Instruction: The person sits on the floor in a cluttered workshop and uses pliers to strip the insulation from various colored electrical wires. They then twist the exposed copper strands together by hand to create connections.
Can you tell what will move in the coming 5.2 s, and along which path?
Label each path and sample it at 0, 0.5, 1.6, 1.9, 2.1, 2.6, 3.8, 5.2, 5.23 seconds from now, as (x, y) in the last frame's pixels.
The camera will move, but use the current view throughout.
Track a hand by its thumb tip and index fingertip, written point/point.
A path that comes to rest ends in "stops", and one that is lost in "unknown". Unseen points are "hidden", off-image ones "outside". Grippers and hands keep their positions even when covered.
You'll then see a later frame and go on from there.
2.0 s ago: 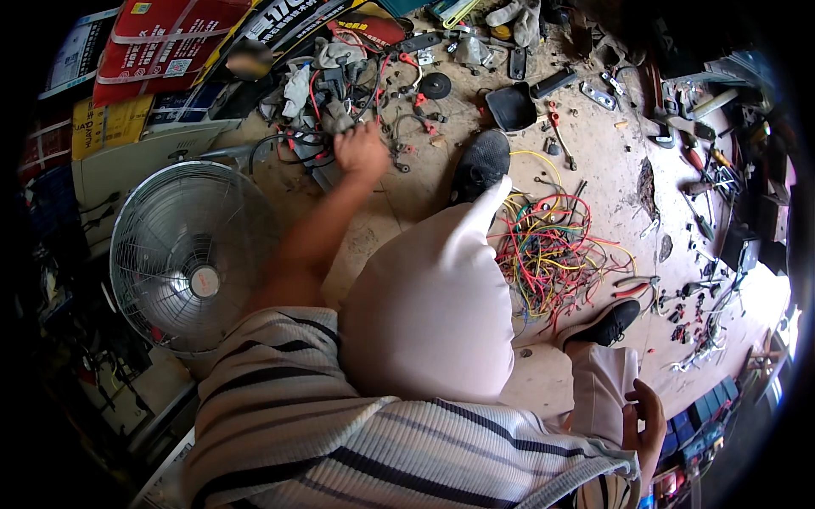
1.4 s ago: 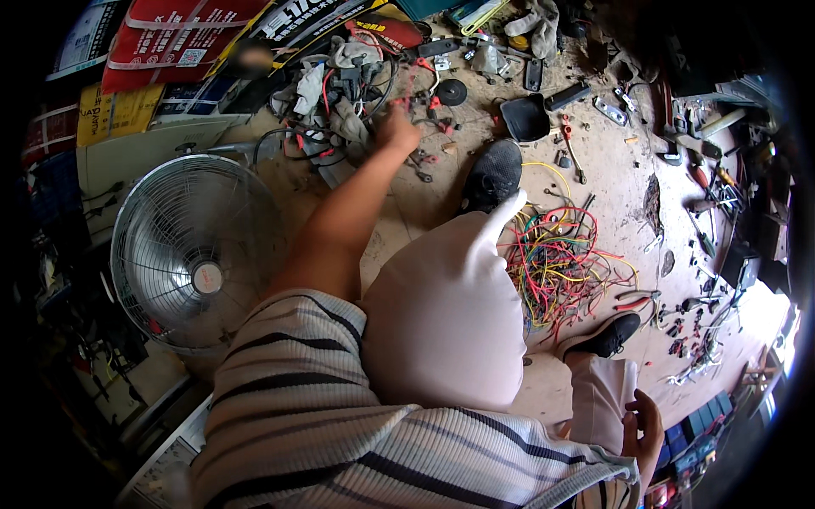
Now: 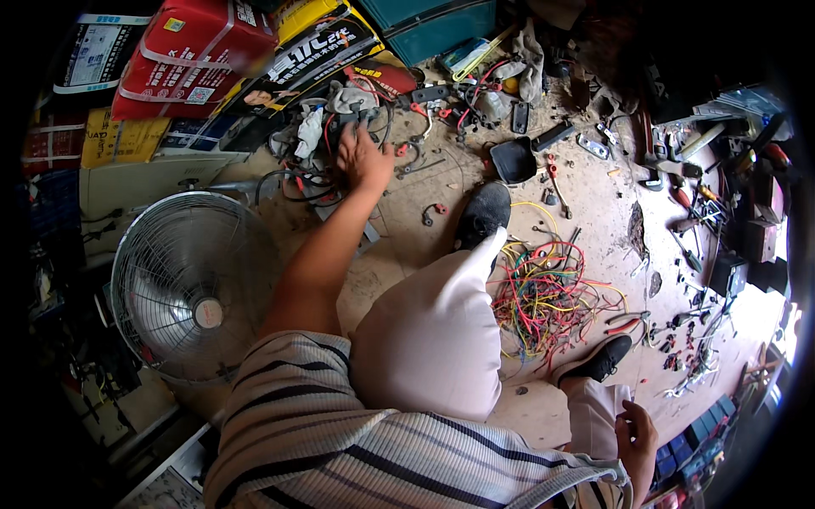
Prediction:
bundle of red and black cables with grey glove: (334, 153) (334, 160) (414, 71) (457, 64) (477, 89) stops
long grey metal plate: (365, 237) (365, 237) (365, 237) (365, 237) (365, 237) (365, 237) (358, 212) (364, 181) (364, 181)
whitish work glove: (309, 131) (309, 131) (331, 139) (374, 123) stops
left hand: (386, 144)/(362, 124) (426, 121)/(403, 97) (456, 74)/(422, 44) (486, 94)/(461, 41) (418, 111)/(388, 89) (307, 142)/(298, 142) (340, 207)/(345, 200) (340, 135)/(318, 124) (339, 133)/(318, 124)

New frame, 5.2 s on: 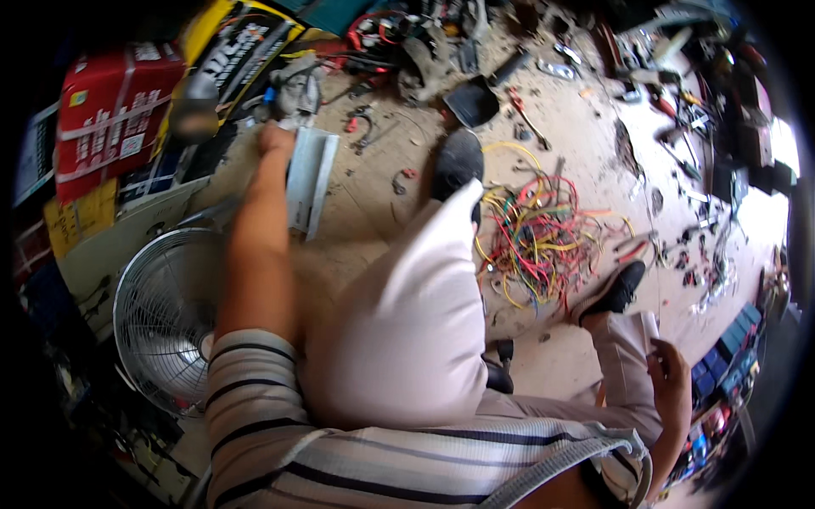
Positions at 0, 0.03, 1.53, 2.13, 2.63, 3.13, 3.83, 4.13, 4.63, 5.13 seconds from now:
oblong silver metal bracket: (556, 69) (556, 69) (556, 69) (556, 69) (556, 69) (556, 69) (556, 69) (556, 69) (549, 35) (524, 37)
left hand: (292, 127)/(267, 123) (290, 126)/(267, 123) (363, 123)/(358, 124) (411, 72)/(426, 55) (483, 124)/(478, 72) (496, 30)/(497, 13) (528, 95)/(536, 95) (499, 65)/(502, 62) (529, 58)/(540, 50) (539, 102)/(552, 86)
right hand: (654, 359)/(656, 343) (654, 358)/(656, 342) (654, 364)/(657, 347) (653, 369)/(659, 352) (652, 376)/(660, 358) (659, 375)/(667, 356) (654, 383)/(665, 358) (654, 382)/(665, 357) (664, 371)/(676, 341) (633, 414)/(643, 395)

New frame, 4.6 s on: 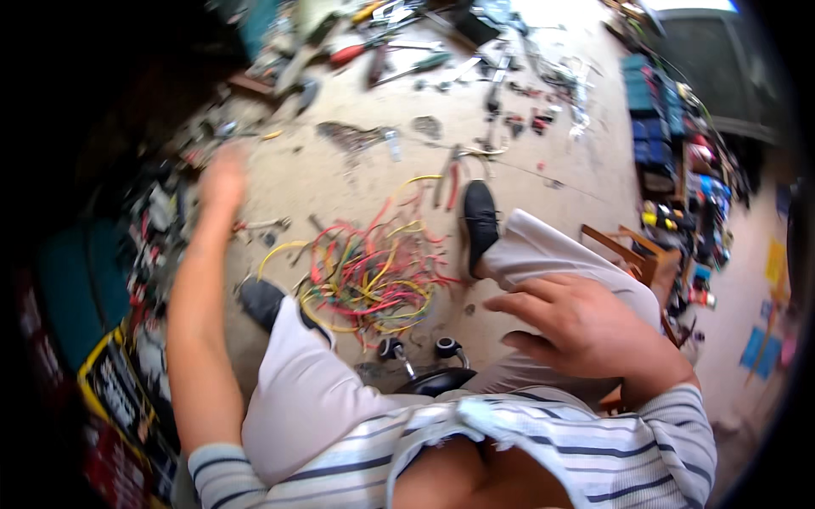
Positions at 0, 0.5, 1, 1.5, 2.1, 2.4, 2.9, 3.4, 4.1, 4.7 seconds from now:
oblong silver metal bracket: (225, 132) (207, 168) stops
bunch of green, yellow and blue wires: hidden hidden hidden hidden hidden hidden hidden hidden (367, 287) (412, 360)
left hand: (234, 164)/(236, 146) (253, 208)/(251, 182) (448, 419)/(468, 381) (414, 418)/(418, 385) (456, 386)/(441, 366) (471, 373)/(462, 341) (436, 409)/(432, 384) (378, 399)/(370, 342) (372, 401)/(365, 348) (367, 382)/(356, 337)
right hand: (516, 343)/(503, 306) (530, 386)/(525, 365) (543, 310)/(527, 292) (501, 347)/(492, 330) (465, 352)/(465, 328) (477, 366)/(444, 345) (458, 375)/(425, 346) (454, 292)/(440, 269) (397, 309)/(398, 301) (451, 340)/(442, 341)

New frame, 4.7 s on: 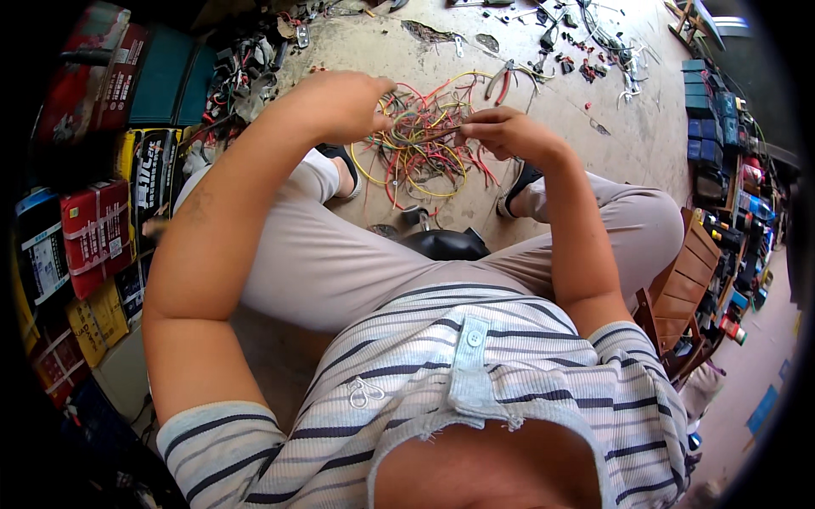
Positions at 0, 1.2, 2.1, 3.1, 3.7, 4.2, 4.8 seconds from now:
bunch of green, yellow and blue wires: (427, 132) (411, 36) outside (439, 82) (432, 86) (438, 89) (346, 15)
left hand: (381, 121)/(385, 88) (411, 34)/(409, 51) (352, 0)/(368, 1) (436, 80)/(438, 85) (429, 81)/(438, 95) (438, 86)/(442, 99) (348, 8)/(352, 14)
right hand: (465, 129)/(459, 142) (424, 126)/(402, 133) (440, 110)/(434, 120) (459, 86)/(442, 87) (458, 89)/(444, 91) (459, 91)/(448, 94) (592, 77)/(591, 80)

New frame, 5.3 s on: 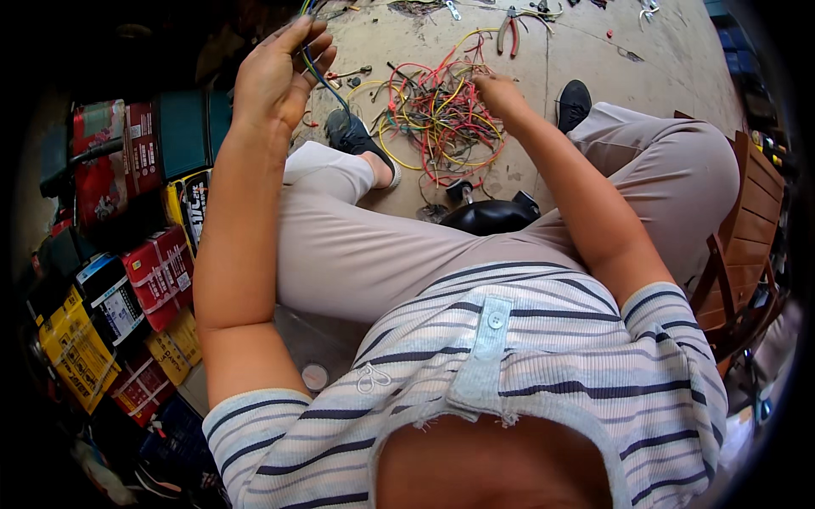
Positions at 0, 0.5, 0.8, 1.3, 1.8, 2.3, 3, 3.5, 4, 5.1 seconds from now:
bunch of green, yellow and blue wires: (307, 32) (311, 43) (326, 38) (317, 41) (285, 70) (310, 71) (349, 64) hidden hidden hidden
thin bare wire strands: hidden hidden hidden hidden hidden (448, 125) (472, 38) outside outside outside
left hand: (301, 22)/(312, 23) (310, 22)/(322, 25) (326, 15)/(341, 20) (311, 31)/(328, 37) (270, 17)/(281, 20) (302, 9)/(312, 11) (345, 6)/(355, 7) outside outside/(502, 12) (445, 10)/(465, 32)
right hand: (474, 79)/(477, 88) (393, 118)/(383, 105) (373, 137)/(366, 108) (397, 139)/(400, 148) (447, 103)/(457, 111) (439, 133)/(456, 137) (476, 3)/(491, 27) outside outside outside

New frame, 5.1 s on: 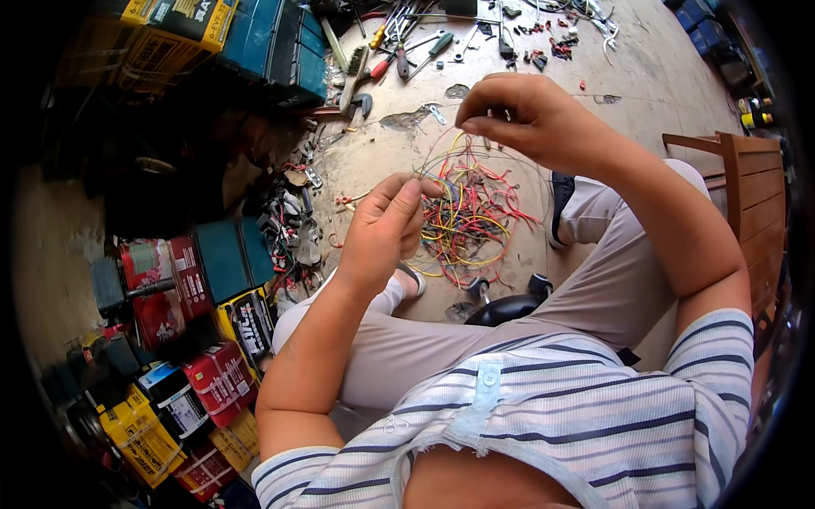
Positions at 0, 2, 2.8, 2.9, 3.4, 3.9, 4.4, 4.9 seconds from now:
thin bare wire strands: (441, 150) (450, 164) (452, 167) (453, 168) (455, 171) (455, 179) (461, 188) (467, 198)
left hand: (415, 184)/(436, 196) (430, 181)/(453, 198) (430, 185)/(453, 202) (430, 185)/(453, 203) (433, 187)/(453, 203) (441, 193)/(458, 210) (450, 199)/(465, 217) (458, 207)/(468, 224)
right hand: (473, 128)/(469, 120) (481, 154)/(469, 137) (482, 157)/(477, 145) (484, 157)/(480, 147) (483, 161)/(482, 154) (481, 171)/(476, 162) (482, 181)/(483, 171) (486, 187)/(489, 176)

